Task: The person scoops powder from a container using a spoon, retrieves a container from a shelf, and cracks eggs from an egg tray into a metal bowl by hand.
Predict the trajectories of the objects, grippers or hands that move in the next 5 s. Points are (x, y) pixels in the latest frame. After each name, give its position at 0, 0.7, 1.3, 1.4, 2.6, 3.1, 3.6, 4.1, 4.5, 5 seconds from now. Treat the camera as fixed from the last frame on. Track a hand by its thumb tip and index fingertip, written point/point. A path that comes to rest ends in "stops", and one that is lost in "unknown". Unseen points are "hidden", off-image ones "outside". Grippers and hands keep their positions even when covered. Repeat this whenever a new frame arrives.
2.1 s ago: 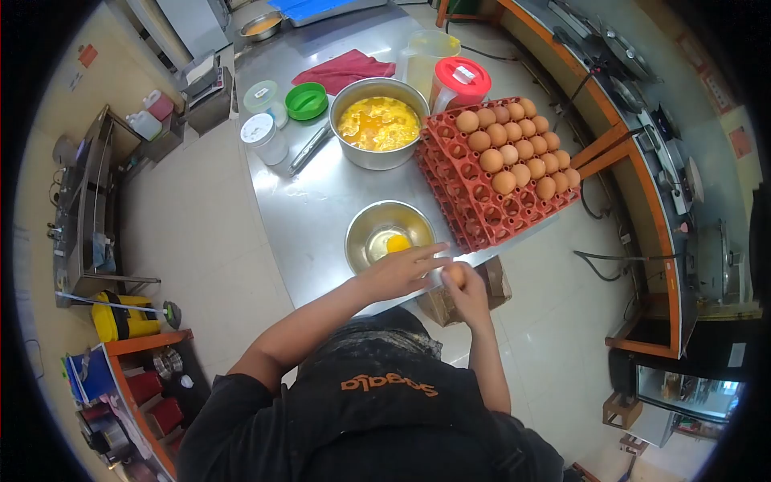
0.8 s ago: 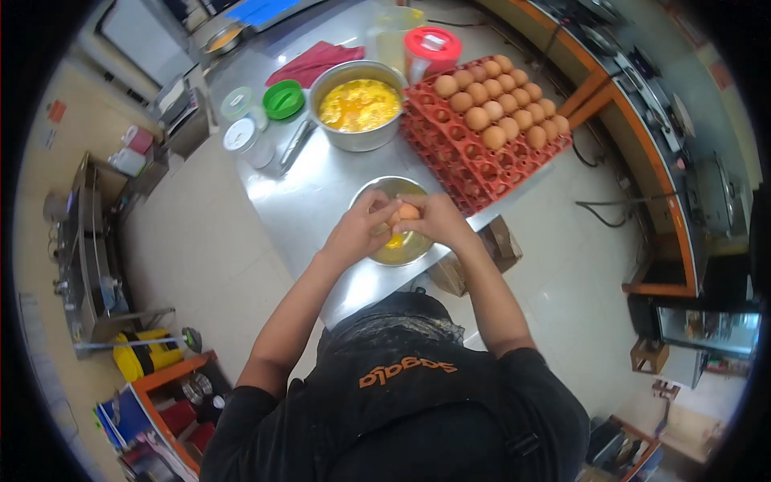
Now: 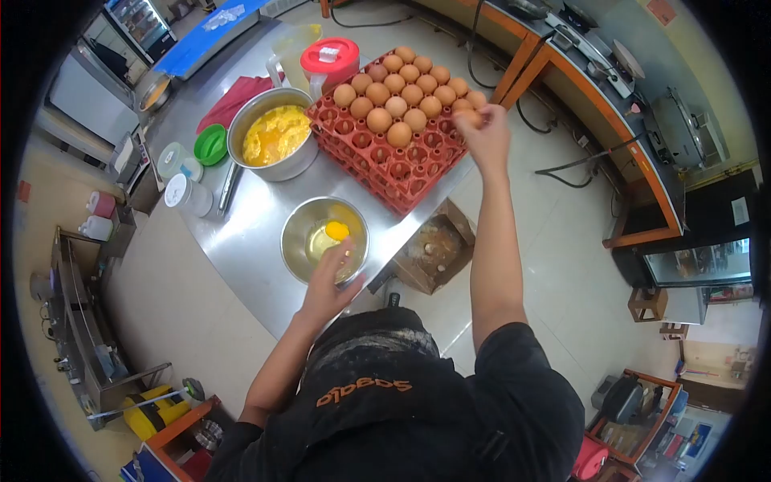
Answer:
large metal pot of eggs: (273, 134) (273, 134) (273, 134) (273, 134) (273, 134) (273, 134) (266, 159) (267, 176) stops
brown egg: (467, 119) (446, 202) (325, 234) (320, 235) (398, 229) hidden hidden hidden hidden hidden
brown egg: (399, 135) (399, 135) (399, 135) (399, 135) (399, 135) (399, 135) (439, 129) (444, 196) (423, 223) (316, 235)
left hand: (363, 278)/(350, 238) (334, 273)/(324, 241) (319, 253)/(315, 226) (316, 253)/(310, 226) (337, 226)/(326, 196) (255, 159)/(261, 171) (253, 190)/(260, 202) (246, 220)/(255, 229) (280, 262)/(268, 249) (313, 255)/(309, 228)
right hand: (465, 118)/(479, 115) (434, 202)/(448, 195) (308, 244)/(312, 243) (305, 247)/(308, 244) (385, 240)/(384, 224) (424, 144)/(438, 129) (436, 125)/(446, 120) (437, 195)/(452, 184) (404, 222)/(414, 208) (301, 237)/(309, 248)

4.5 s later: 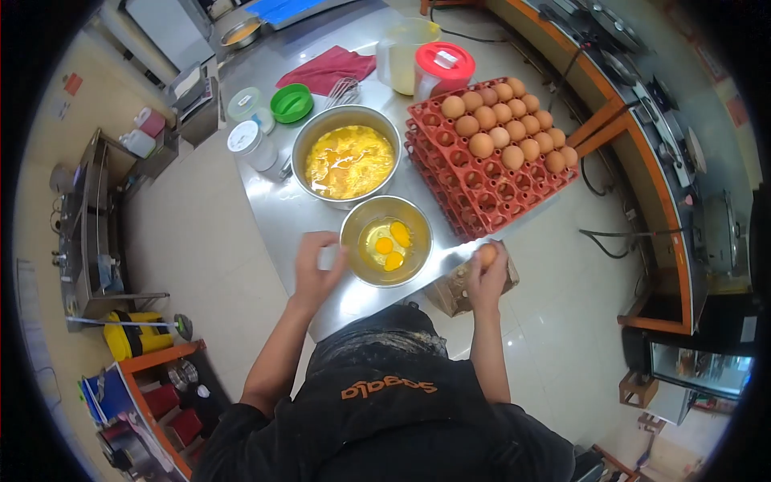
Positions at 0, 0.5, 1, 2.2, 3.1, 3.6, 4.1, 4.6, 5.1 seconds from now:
brown egg: (487, 255) (387, 235) (386, 232) hidden hidden hidden hidden hidden hidden
brown egg: (555, 161) (555, 161) (555, 161) (554, 160) (517, 248) (399, 245) (389, 238) (476, 272) hidden
left hand: (343, 250)/(335, 234) (379, 254)/(384, 227) (361, 247)/(369, 224) (438, 265)/(444, 242) (392, 259)/(396, 238) (384, 265)/(390, 239) (367, 260)/(376, 240) (437, 289)/(444, 257) (403, 271)/(408, 251)
right hand: (472, 250)/(485, 240) (374, 233)/(375, 245) (372, 242)/(377, 239) (549, 162)/(567, 151) (508, 244)/(517, 240) (386, 243)/(386, 251) (373, 249)/(379, 236) (465, 270)/(467, 263) (556, 156)/(571, 147)

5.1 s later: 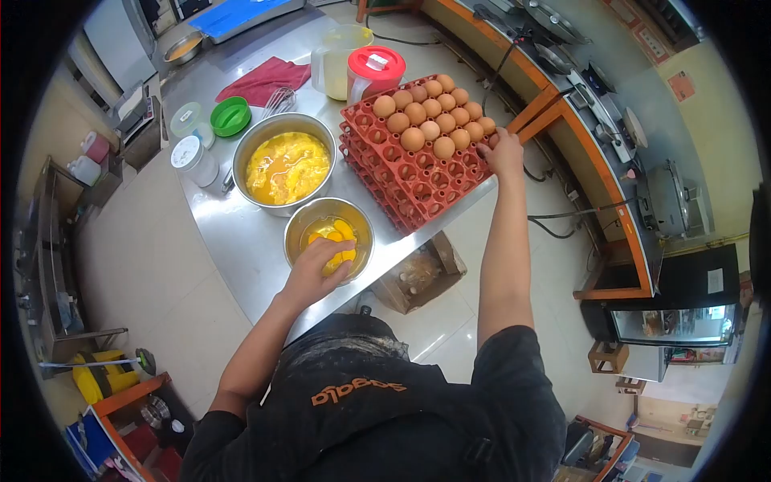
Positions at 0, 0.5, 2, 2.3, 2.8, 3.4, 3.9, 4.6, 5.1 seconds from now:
brown egg: (495, 140) (484, 222) (321, 234) (319, 238) (419, 259) hidden hidden hidden hidden
brown egg: (443, 147) (443, 147) (443, 147) (443, 147) (443, 147) (446, 147) (486, 217) (398, 255) (336, 232)
left hand: (348, 265)/(350, 246) (323, 258)/(324, 238) (315, 252)/(317, 225) (304, 250)/(318, 229) (402, 283)/(420, 249) (368, 269)/(378, 243) (339, 263)/(345, 235) (362, 270)/(371, 241) (326, 252)/(332, 227)
right hand: (487, 143)/(502, 133) (478, 215)/(483, 212) (314, 252)/(319, 248) (326, 256)/(328, 234) (403, 268)/(407, 246) (436, 148)/(450, 134) (485, 208)/(483, 210) (390, 258)/(396, 247) (326, 249)/(322, 243)

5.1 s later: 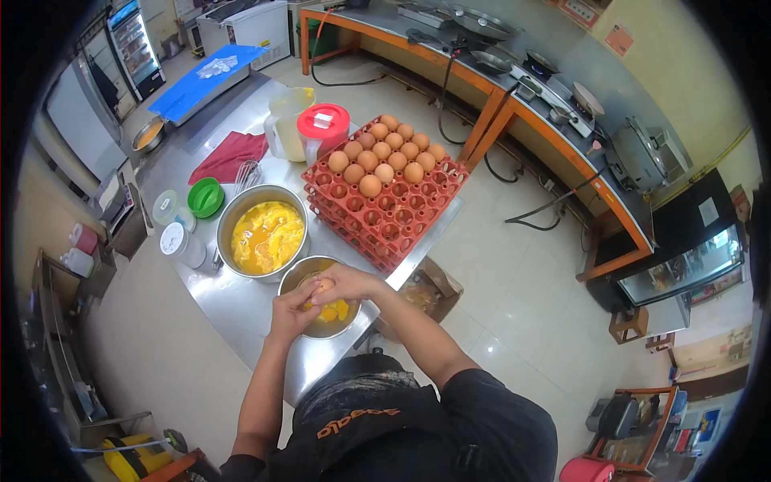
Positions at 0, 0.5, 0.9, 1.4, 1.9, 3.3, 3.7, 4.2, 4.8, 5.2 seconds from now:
brown egg: (323, 287) (318, 284) (424, 285) hidden hidden hidden hidden hidden hidden hidden
brown egg: (413, 172) (413, 172) (413, 172) (413, 171) (449, 244) (313, 300) (385, 288) hidden hidden hidden
brown egg: (425, 161) (425, 161) (425, 161) (425, 161) (425, 161) (425, 161) (425, 161) (425, 161) (480, 192) (433, 250)
left hand: (318, 306)/(318, 283) (312, 300)/(313, 273) (357, 316)/(354, 283) (333, 311)/(329, 284) (317, 312)/(311, 286) (301, 318)/(304, 294) (371, 316)/(361, 271) (362, 318)/(358, 284) (331, 307)/(324, 275) (332, 301)/(327, 269)
right hand: (316, 304)/(312, 299) (313, 300)/(309, 278) (420, 287)/(436, 268) (403, 173)/(415, 159) (441, 240)/(449, 237) (317, 314)/(316, 290) (377, 300)/(376, 284) (446, 202)/(460, 196) (476, 187)/(478, 181) (420, 251)/(432, 241)

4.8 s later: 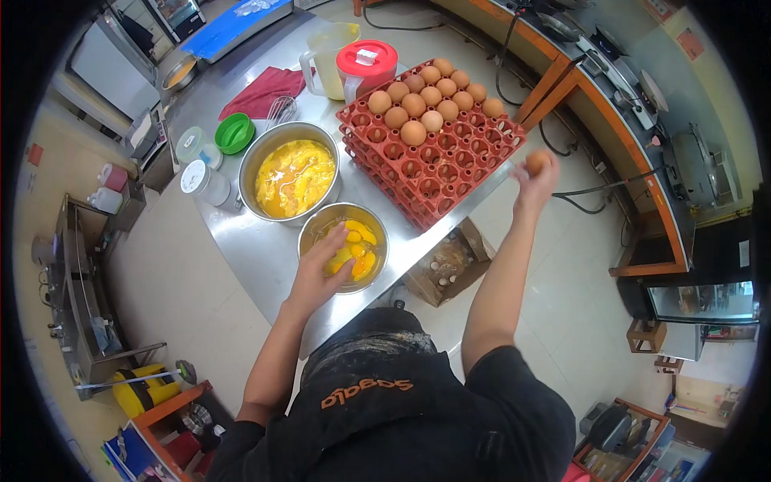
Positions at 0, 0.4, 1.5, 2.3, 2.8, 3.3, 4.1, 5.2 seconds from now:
brown egg: (536, 161) (474, 214) (331, 244) (439, 253) hidden hidden hidden hidden
brown egg: (493, 107) (493, 107) (493, 107) (493, 107) (493, 107) (513, 107) (475, 220) (336, 255)
left hand: (350, 265)/(348, 228) (353, 257)/(351, 222) (326, 267)/(324, 238) (422, 288)/(430, 239) (396, 279)/(399, 247) (362, 273)/(359, 236) (351, 269)/(350, 229) (323, 267)/(329, 244)
right hand: (534, 155)/(536, 149) (460, 213)/(475, 204) (325, 267)/(330, 253) (422, 266)/(423, 249) (501, 107)/(515, 102) (512, 115)/(519, 106) (467, 213)/(475, 208) (325, 268)/(333, 248)

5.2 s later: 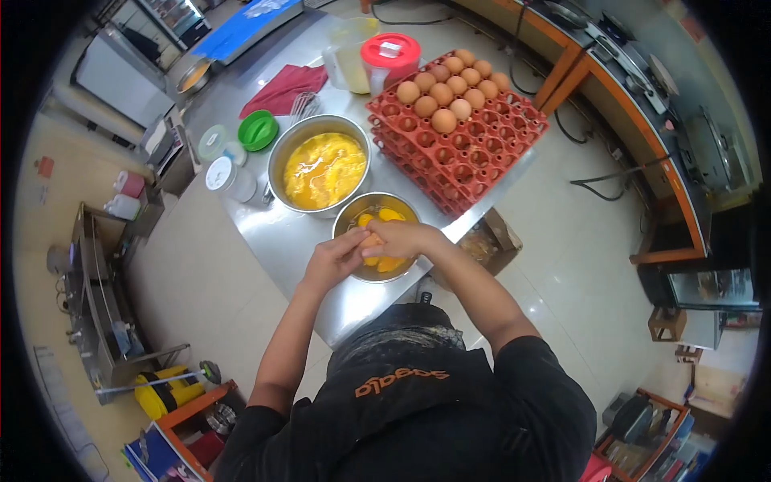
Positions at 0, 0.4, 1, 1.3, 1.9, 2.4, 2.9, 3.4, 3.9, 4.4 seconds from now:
brown egg: (372, 243) (395, 232) hidden hidden hidden hidden hidden hidden hidden hidden
brown egg: (443, 120) (443, 120) (444, 108) (453, 113) (496, 207) (384, 230) (366, 238) hidden hidden hidden
pale brown egg: (460, 110) (460, 110) (460, 110) (460, 110) (460, 110) (460, 110) (460, 110) (460, 110) (476, 99) (496, 199)
left hand: (360, 256)/(366, 233) (387, 249)/(388, 222) (403, 245)/(404, 214) (377, 240)/(372, 210) (370, 238)/(364, 207) (375, 244)/(383, 221) (358, 251)/(367, 228) (451, 275)/(470, 239) (403, 249)/(405, 216) (385, 244)/(385, 210)
right hand: (362, 257)/(368, 237) (392, 252)/(401, 221) (437, 121)/(449, 105) (455, 113)/(463, 102) (486, 207)/(500, 198) (372, 236)/(374, 219) (367, 254)/(373, 225) (512, 209)/(525, 197) (475, 98)/(486, 93) (492, 197)/(504, 190)

